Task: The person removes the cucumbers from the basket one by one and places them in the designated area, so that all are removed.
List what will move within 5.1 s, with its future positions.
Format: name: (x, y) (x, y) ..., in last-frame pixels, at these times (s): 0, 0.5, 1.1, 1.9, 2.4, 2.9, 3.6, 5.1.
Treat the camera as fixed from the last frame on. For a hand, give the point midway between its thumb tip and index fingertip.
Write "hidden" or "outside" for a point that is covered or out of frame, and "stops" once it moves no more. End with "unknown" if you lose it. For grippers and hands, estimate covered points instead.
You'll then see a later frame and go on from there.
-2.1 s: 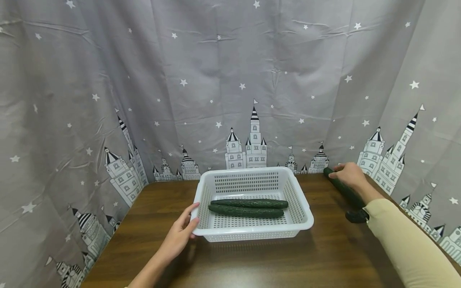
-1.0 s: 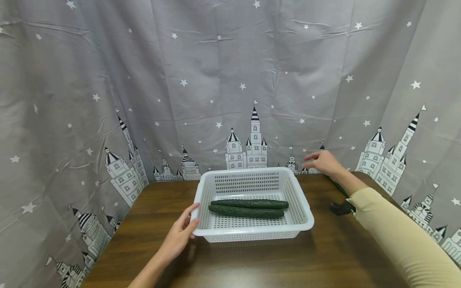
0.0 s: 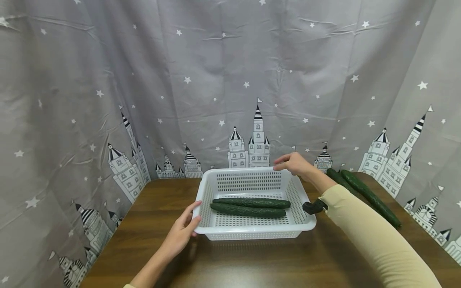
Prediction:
right hand: (264, 165) (251, 170) (245, 180) (243, 194) (244, 199) (245, 202) (245, 200) (245, 196)

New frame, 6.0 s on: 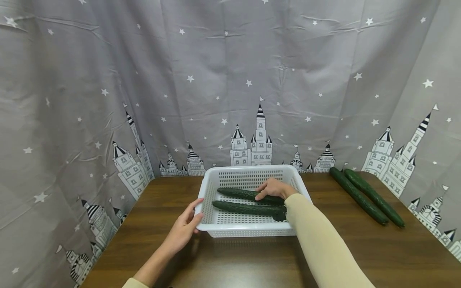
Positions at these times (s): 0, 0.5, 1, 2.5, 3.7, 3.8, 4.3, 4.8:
long dark green cucumber: (254, 195) (254, 196) (253, 195) (260, 175) (294, 165) (297, 165) (312, 168) (325, 174)
right hand: (247, 195) (246, 195) (246, 194) (252, 173) (285, 163) (288, 164) (302, 167) (314, 171)

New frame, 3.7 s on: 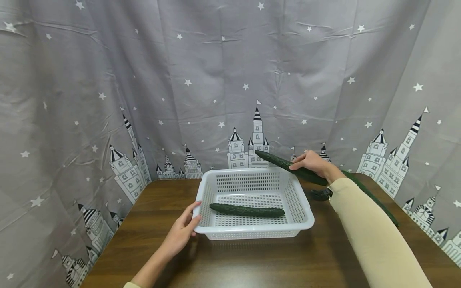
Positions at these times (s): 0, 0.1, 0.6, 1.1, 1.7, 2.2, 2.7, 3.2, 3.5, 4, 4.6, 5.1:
long dark green cucumber: (290, 166) (293, 167) (308, 170) (321, 176) (329, 183) (335, 191) (339, 194) stops
right hand: (281, 165) (285, 166) (298, 169) (310, 173) (319, 183) (325, 192) (331, 196) (333, 196) (331, 195) (320, 180) (299, 172) (285, 170)

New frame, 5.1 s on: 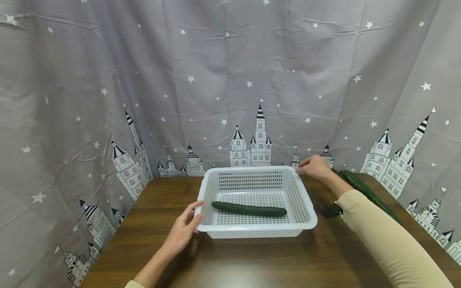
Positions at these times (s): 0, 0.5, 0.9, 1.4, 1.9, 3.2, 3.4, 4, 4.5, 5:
long dark green cucumber: (249, 210) (249, 210) (249, 210) (249, 210) (249, 210) (249, 210) (249, 210) (250, 207) (254, 199) (254, 200)
right hand: (288, 169) (273, 168) (262, 170) (250, 178) (243, 187) (240, 208) (241, 209) (244, 206) (245, 199) (245, 199)

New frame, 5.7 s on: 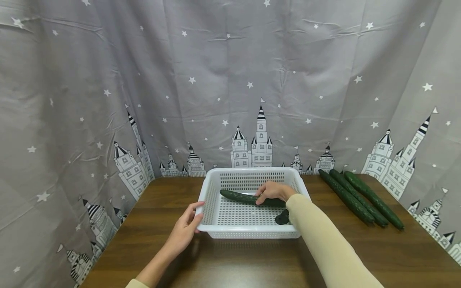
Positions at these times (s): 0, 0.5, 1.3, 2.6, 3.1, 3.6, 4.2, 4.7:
long dark green cucumber: (255, 200) (255, 200) (254, 195) (264, 173) (277, 167) (292, 166) (308, 167) (316, 170)
right hand: (247, 199) (247, 199) (246, 194) (256, 173) (267, 168) (282, 164) (296, 165) (305, 169)

